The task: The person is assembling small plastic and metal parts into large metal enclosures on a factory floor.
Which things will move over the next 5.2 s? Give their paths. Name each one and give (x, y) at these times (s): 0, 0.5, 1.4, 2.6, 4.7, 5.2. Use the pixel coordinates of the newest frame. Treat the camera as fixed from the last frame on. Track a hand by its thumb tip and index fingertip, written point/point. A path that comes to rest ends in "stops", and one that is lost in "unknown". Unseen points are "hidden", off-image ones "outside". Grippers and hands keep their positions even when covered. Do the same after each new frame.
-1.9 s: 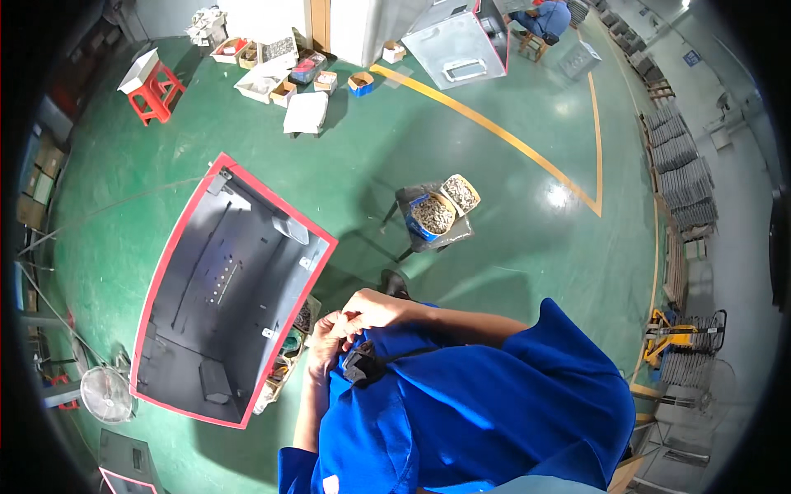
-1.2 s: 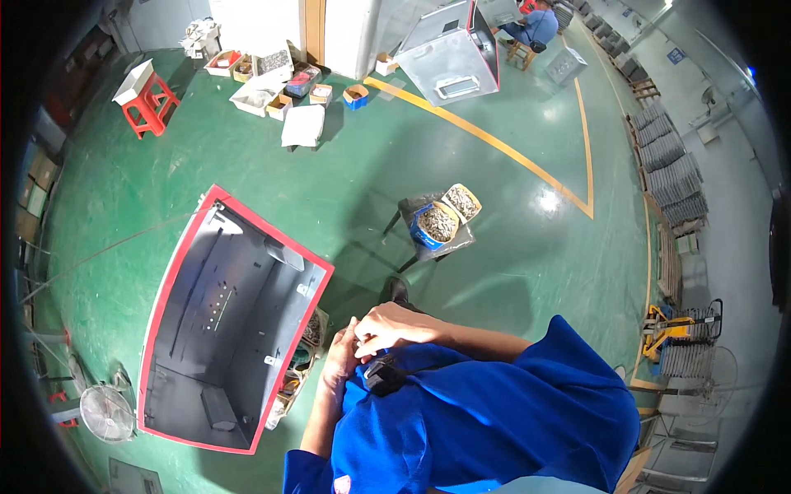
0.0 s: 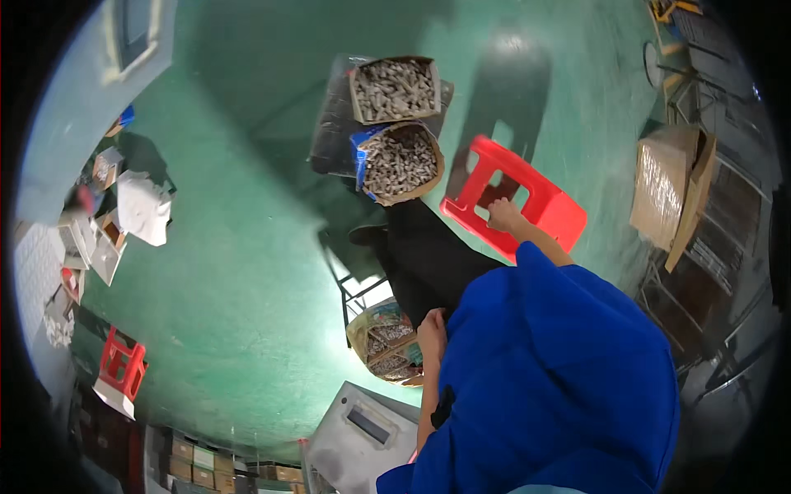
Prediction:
red plastic stool: (517, 204) (520, 206) (429, 174) hidden (435, 257) (435, 257)
gray metal enclosure with red rim: (93, 74) (93, 74) (93, 74) (93, 74) (128, 258) (246, 410)
left hand: (438, 308)/(441, 306) (423, 312)/(422, 306) (421, 275)/(417, 271) (442, 290)/(442, 290) (452, 267)/(455, 259) (450, 268)/(456, 260)
right hand: (489, 224)/(495, 212) (515, 241)/(520, 227) (460, 204)/(462, 194) (407, 243)/(404, 236) (381, 277)/(354, 304) (389, 339)/(365, 369)

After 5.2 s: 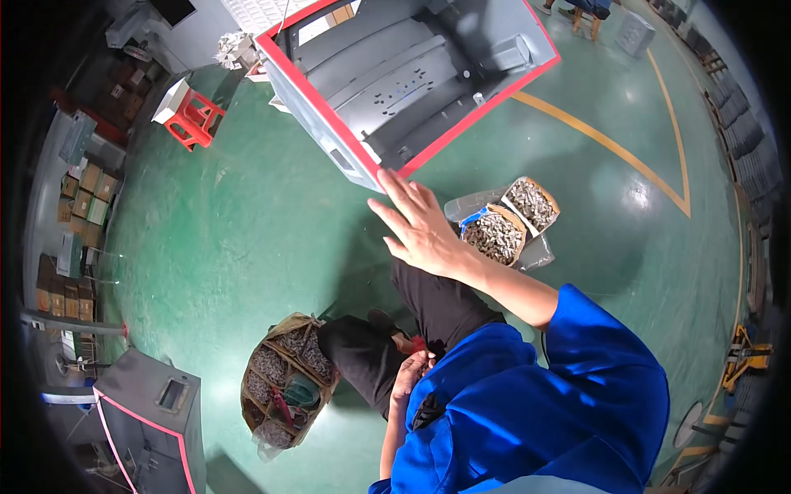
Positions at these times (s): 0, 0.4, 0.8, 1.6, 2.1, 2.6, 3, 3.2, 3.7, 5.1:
gray metal enclosure with red rim: (405, 77) (397, 84) (385, 85) (385, 85) (385, 85) (346, 123) (317, 144) (305, 168) (306, 171) (380, 167)
left hand: (422, 353)/(432, 355) (417, 350)/(432, 353) (419, 351)/(430, 352) (396, 351)/(415, 359) (407, 341)/(415, 354) (412, 342)/(423, 344) (420, 340)/(431, 343) (421, 338)/(433, 338) (421, 337)/(432, 335) (416, 338)/(429, 341)
right hand: (388, 239)/(375, 201) (350, 254)/(330, 227) (325, 277)/(313, 259) (414, 360)/(406, 356) (406, 263)/(409, 256) (425, 172)/(434, 170) (422, 169)/(427, 167) (413, 172)/(416, 170) (505, 100)/(501, 98) (472, 280)/(483, 272)

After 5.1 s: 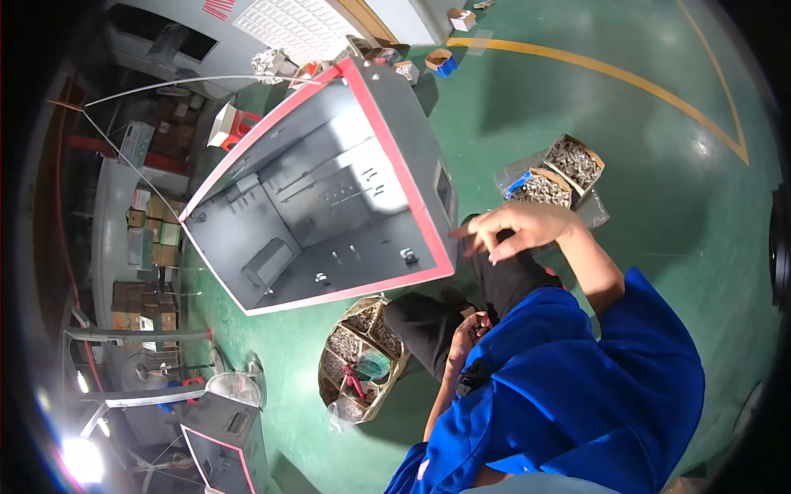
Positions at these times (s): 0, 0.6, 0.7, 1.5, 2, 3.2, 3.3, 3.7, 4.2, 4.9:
gray metal enclosure with red rim: (331, 198) (323, 222) (323, 220) (313, 244) (285, 275) (237, 295) stops
left hand: (473, 315)/(486, 317) (475, 316)/(485, 317) (475, 316)/(485, 316) (455, 353)/(465, 350) (464, 336)/(474, 333) (469, 309)/(477, 308) (470, 305)/(478, 304) (473, 297)/(482, 300) stops
right hand: (493, 260)/(505, 251) (447, 308)/(450, 298) (447, 309)/(449, 299) (429, 362)/(410, 349) (433, 357)/(426, 348) (472, 320)/(474, 314) (475, 319)/(475, 313) (480, 317)/(472, 308) (474, 313)/(472, 308) (475, 311)/(476, 307)

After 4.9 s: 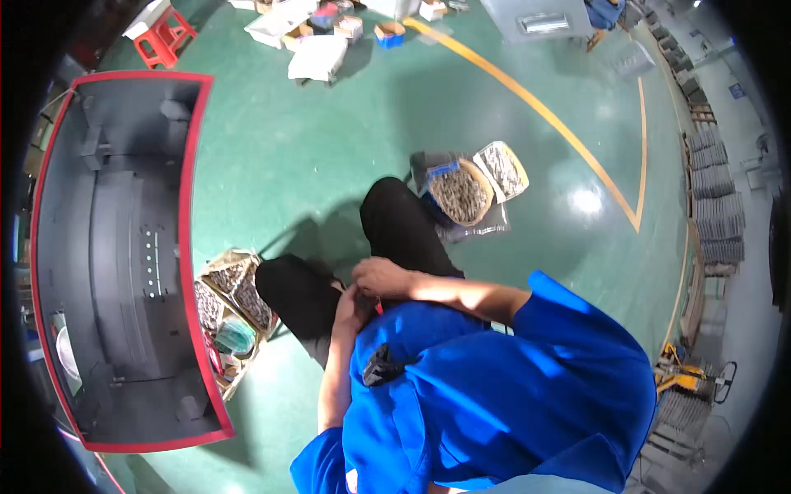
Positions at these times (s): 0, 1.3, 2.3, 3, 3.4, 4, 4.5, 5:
gray metal enclosure with red rim: (538, 19) (538, 19) outside outside outside outside stops
left hand: (358, 280)/(369, 277) (363, 279)/(375, 280) (370, 284)/(383, 288) (367, 282)/(379, 286) stops
right hand: (363, 290)/(364, 284) (500, 141)/(499, 139) outside outside (477, 28)/(462, 8) (502, 178)/(501, 175) (498, 182)/(500, 178) (497, 174)/(498, 169)

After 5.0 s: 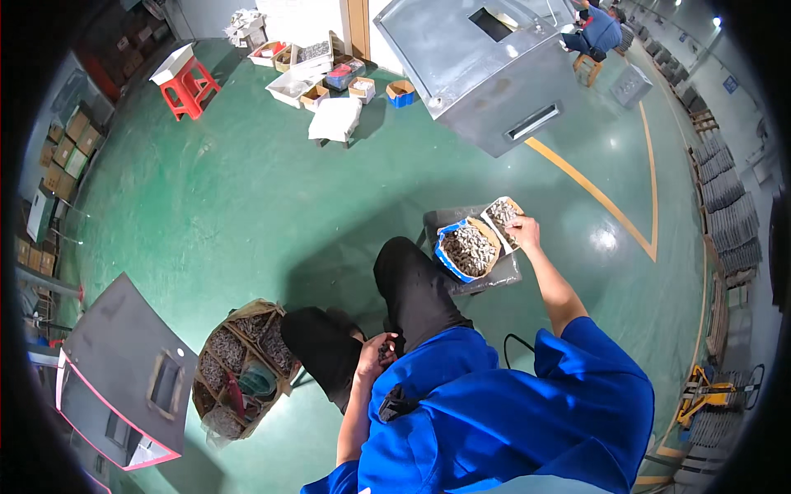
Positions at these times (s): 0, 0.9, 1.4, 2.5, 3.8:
gray metal enclosure with red rim: (476, 68) (527, 85) (512, 85) (414, 78) (425, 100)
small tapered plug: (508, 227) (557, 160) (533, 161) (427, 232) (513, 168)
small tapered plug: hidden hidden (533, 170) (436, 238) (515, 177)
right hand: (506, 229)/(507, 224) (562, 154)/(579, 133) (538, 163)/(551, 132) (434, 230)/(420, 176) (517, 169)/(520, 130)

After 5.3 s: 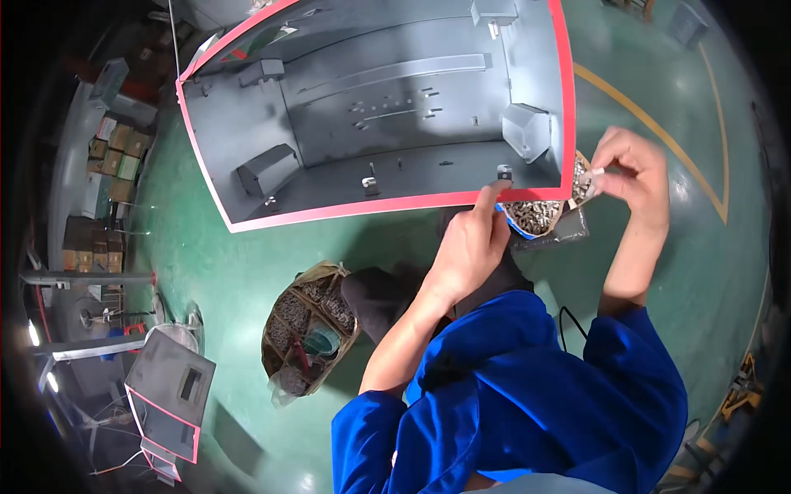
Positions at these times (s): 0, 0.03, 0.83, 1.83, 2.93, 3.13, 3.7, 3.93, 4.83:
gray metal enclosure with red rim: (377, 111) (378, 112) (394, 104) (322, 187) (342, 194) (343, 201) (304, 225) (293, 235) (286, 292)
small tapered plug: (596, 172) (601, 164) (576, 38) (379, 119) (332, 167) (332, 167) (332, 167) (332, 167) hidden
small tapered plug: (592, 189) (599, 183) (588, 54) (441, 110) (479, 118) (474, 115) (416, 122) (398, 137) (365, 162)
left hand: (499, 218)/(503, 187) (501, 217)/(506, 187) (426, 254)/(440, 238) (295, 324)/(308, 319) (436, 362)/(448, 353) (426, 308)/(436, 309) (380, 309)/(384, 313) (353, 313)/(357, 321) (336, 323)/(331, 310)
right hand: (595, 189)/(597, 172) (606, 176)/(606, 161) (594, 41)/(584, 36) (425, 99)/(423, 96) (464, 100)/(472, 100) (459, 101)/(468, 101) (404, 114)/(406, 112) (386, 129)/(386, 126) (372, 164)/(364, 153)

